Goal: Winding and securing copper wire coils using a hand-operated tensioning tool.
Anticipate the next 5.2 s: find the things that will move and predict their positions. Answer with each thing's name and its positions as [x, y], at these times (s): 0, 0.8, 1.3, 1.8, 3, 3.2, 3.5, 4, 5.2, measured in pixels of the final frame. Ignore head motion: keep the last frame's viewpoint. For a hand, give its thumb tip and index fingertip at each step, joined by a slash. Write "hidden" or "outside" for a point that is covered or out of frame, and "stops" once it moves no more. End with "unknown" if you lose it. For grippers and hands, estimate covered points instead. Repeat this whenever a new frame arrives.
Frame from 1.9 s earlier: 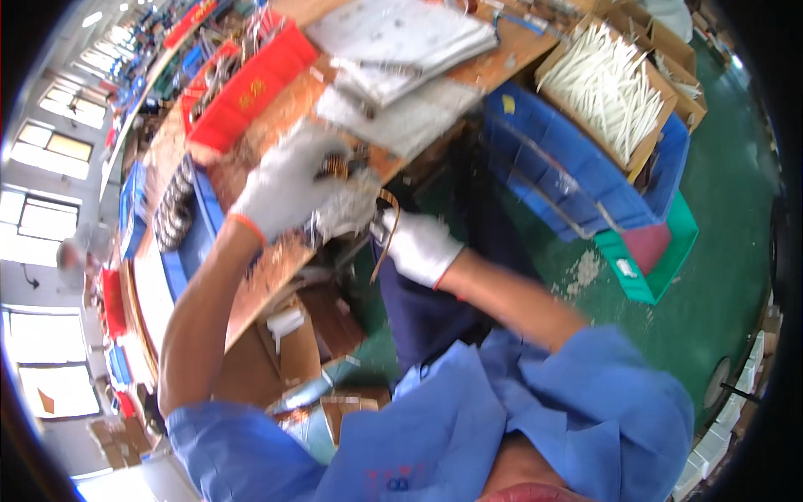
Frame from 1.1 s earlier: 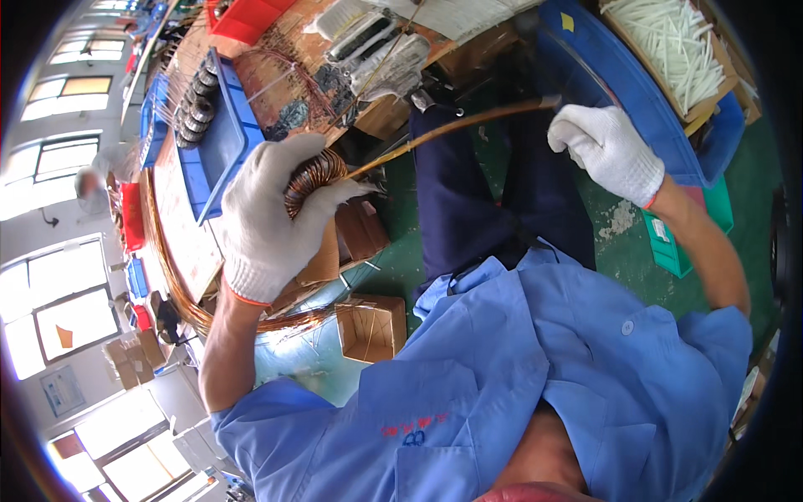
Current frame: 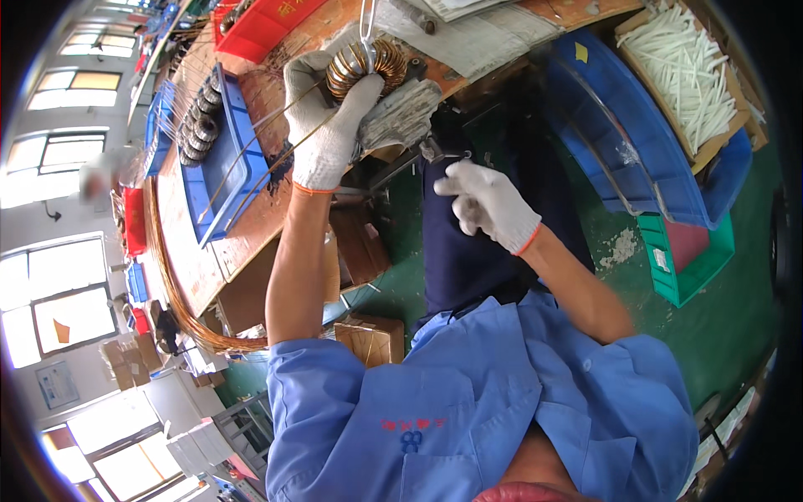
copper-wound toroidal coil: [366, 69] [357, 88] [351, 93] stops
steel vise handle: [404, 168] [442, 152] [383, 175] [390, 179] stops
single thin red wire: hidden hidden hidden hidden [442, 220] [405, 201] [382, 188] [428, 230] [449, 217]
tied bundle of thin red wires: [303, 100] [303, 100] [303, 100] [303, 100] [303, 100] [303, 100] [325, 110] [299, 73] hidden
left hand: [375, 82]/[334, 63] [362, 98]/[327, 85] [236, 126]/[255, 162] [209, 218]/[213, 202] [399, 236]/[392, 239] [350, 168]/[336, 175] [340, 104]/[335, 127] [308, 75]/[283, 75] [178, 176]/[231, 195]
right hand: [454, 178]/[448, 184] [448, 175]/[444, 165] [385, 188]/[355, 181] [529, 137]/[499, 158] [475, 236]/[467, 246] [442, 218]/[436, 229] [399, 204]/[397, 211] [486, 273]/[483, 264] [513, 276]/[504, 264]

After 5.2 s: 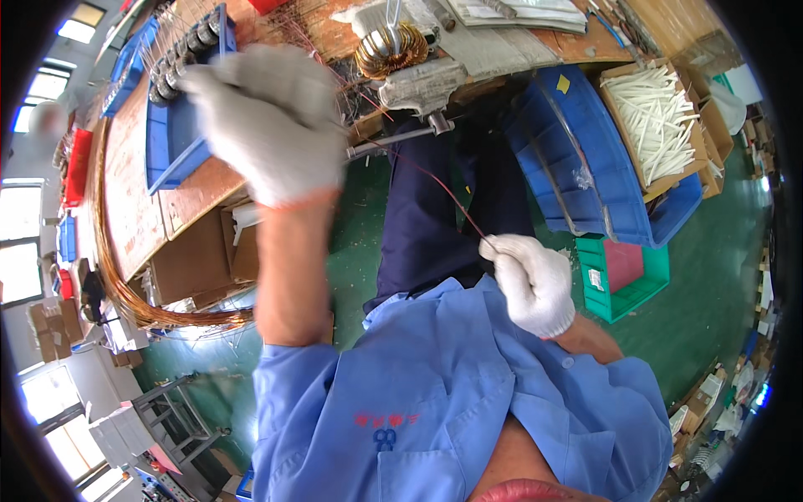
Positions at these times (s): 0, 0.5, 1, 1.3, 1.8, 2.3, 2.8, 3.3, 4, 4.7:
single thin red wire: [444, 188] [483, 154] [414, 90] [387, 61] [401, 83] [438, 47] [436, 34] [440, 31] [320, 48] [325, 38]
screwdriver with white-wrapped tip: [494, 6] [494, 6] [494, 6] [494, 6] [494, 6] hidden hidden hidden hidden [426, 8]
left hand: [187, 70]/[246, 104] [333, 47]/[343, 41] [342, 62]/[379, 52] [388, 79]/[378, 56] [382, 80]/[371, 49] [366, 80]/[374, 50] [371, 89]/[371, 53] [377, 83]/[372, 49] stops
right hand: [499, 251]/[491, 238] [522, 217]/[514, 208] [445, 128]/[441, 123] [440, 117]/[435, 116] [432, 121]/[426, 112] [473, 46]/[470, 46] [450, 15]/[466, 31] [460, 23]/[470, 37] outside [434, 23]/[442, 19]

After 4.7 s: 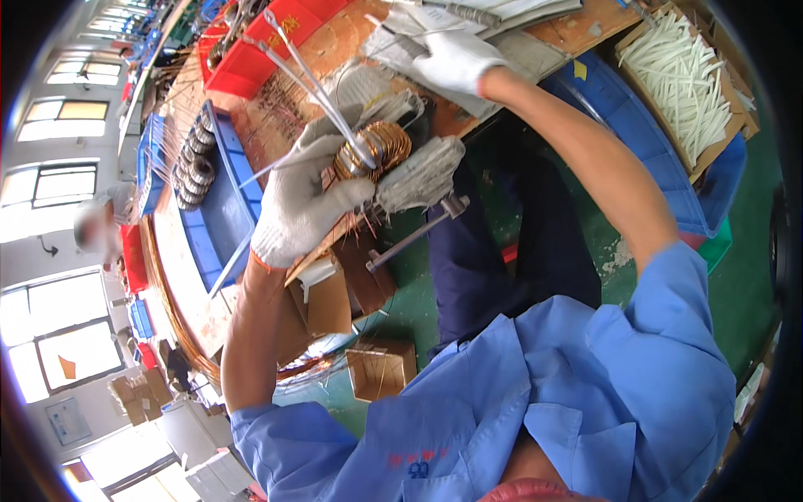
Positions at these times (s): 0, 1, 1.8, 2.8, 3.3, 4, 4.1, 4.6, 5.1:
copper-wound toroidal coil: [373, 152] [369, 154] [368, 153] [366, 159] [388, 152] [357, 161] [357, 162] [358, 162] [282, 187]
steel vise handle: [414, 235] [414, 235] [414, 235] [414, 235] [406, 238] hidden hidden hidden [455, 213]
single thin red wire: [301, 156] [301, 156] [301, 156] [301, 156] [301, 156] [385, 192] [383, 193] [387, 192] [431, 219]
screwdriver with white-wrapped tip: [404, 41] [434, 249] [452, 264] [464, 78] hidden hidden hidden hidden hidden
left hand: [373, 193]/[361, 140] [361, 189]/[359, 148] [360, 186]/[357, 145] [325, 230]/[309, 190] [357, 155]/[363, 120] [358, 186]/[339, 139] [359, 188]/[338, 138] [359, 186]/[337, 142] [284, 209]/[283, 151]
right hand: [418, 59]/[427, 47] [445, 296]/[450, 290] [472, 314]/[467, 322] [488, 96]/[491, 84] [400, 236]/[378, 239] [403, 233]/[405, 196] [404, 228]/[407, 201] [420, 210]/[415, 201] [499, 236]/[493, 235]

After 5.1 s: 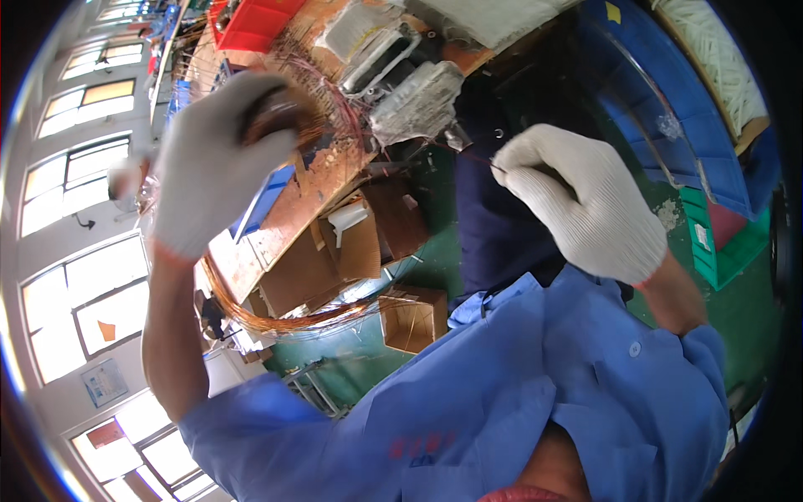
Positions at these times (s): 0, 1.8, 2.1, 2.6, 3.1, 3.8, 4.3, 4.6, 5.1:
copper-wound toroidal coil: [282, 115] [500, 195] [499, 194] [500, 174] [503, 181] [503, 185] [507, 197] [509, 203] [515, 205]
single thin red wire: [439, 146] [502, 110] [495, 126] [497, 136] [488, 155] [503, 172] [530, 220] [530, 222] [543, 231]
left hand: [284, 136]/[285, 83] [489, 163]/[503, 140] [497, 162]/[508, 144] [505, 166]/[498, 141] [507, 185]/[483, 150] [511, 197]/[491, 164] [508, 217]/[495, 175] [514, 216]/[488, 165] [513, 221]/[489, 170]
right hand: [511, 167]/[506, 166] [508, 96]/[506, 94] [512, 124]/[500, 128] [539, 205]/[536, 188] [521, 282]/[526, 246] [550, 200]/[534, 213] [581, 202]/[557, 216] [572, 218]/[550, 231] [621, 206]/[566, 223]

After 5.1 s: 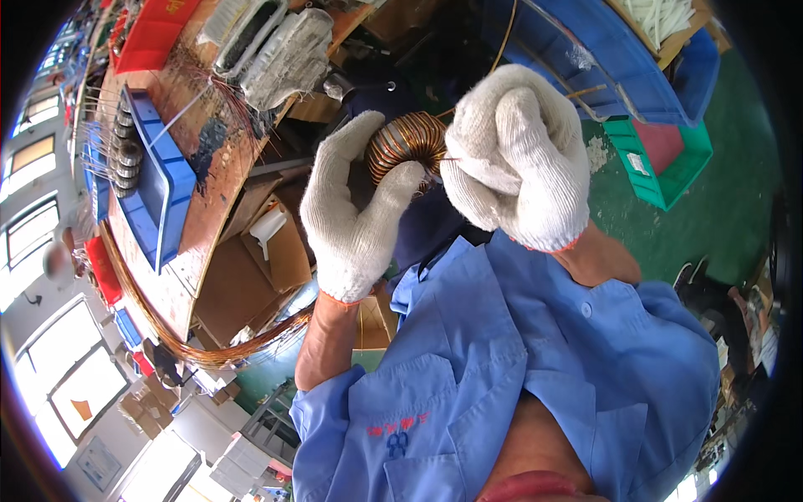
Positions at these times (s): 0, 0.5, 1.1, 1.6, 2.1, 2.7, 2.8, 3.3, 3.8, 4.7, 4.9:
copper-wound toroidal coil: [408, 148] [409, 159] [295, 186] [64, 90] hidden hidden hidden hidden hidden hidden hidden
steel vise handle: [335, 87] [335, 87] [335, 87] [335, 87] [335, 87] [335, 87] [335, 87] [335, 87] [361, 79] [343, 79] [337, 78]
single thin red wire: [442, 159] [451, 143] [344, 111] hidden hidden hidden hidden hidden hidden hidden hidden
white toroidal core with sparse winding: hidden hidden hidden [127, 157] [127, 157] [128, 160] [130, 161] [104, 174] [233, 29] [246, 33] [246, 33]
left hand: [410, 166]/[371, 121] [413, 174]/[400, 130] [299, 183]/[276, 144] [48, 90]/[55, 82] [58, 71]/[60, 74] [142, 147]/[128, 162] [143, 150]/[134, 167] [125, 163]/[120, 151] [254, 15]/[249, 12] [147, 146]/[193, 120] [175, 240]/[203, 228]
right hand: [520, 85]/[461, 132] [531, 65]/[481, 102] outside [532, 76]/[525, 92] [527, 93]/[524, 110] [520, 91]/[517, 107] [518, 95]/[514, 111] [433, 93]/[438, 83] [390, 68]/[388, 58] [291, 203]/[304, 176] outside/[417, 22]

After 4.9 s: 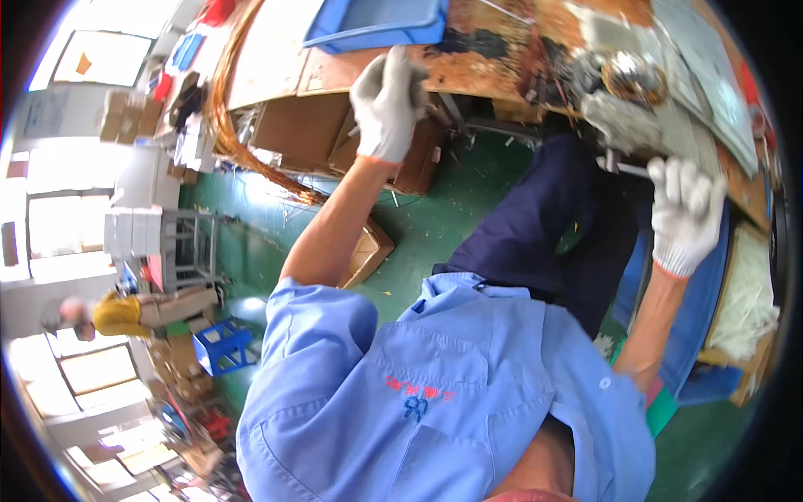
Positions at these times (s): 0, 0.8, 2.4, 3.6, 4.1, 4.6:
left hand: [394, 52]/[417, 75] [269, 179]/[252, 175] unknown
right hand: [703, 172]/[682, 207] [684, 247]/[666, 233] outside/[608, 16] [688, 435]/[699, 419] [691, 299]/[693, 278] [680, 295]/[663, 278]

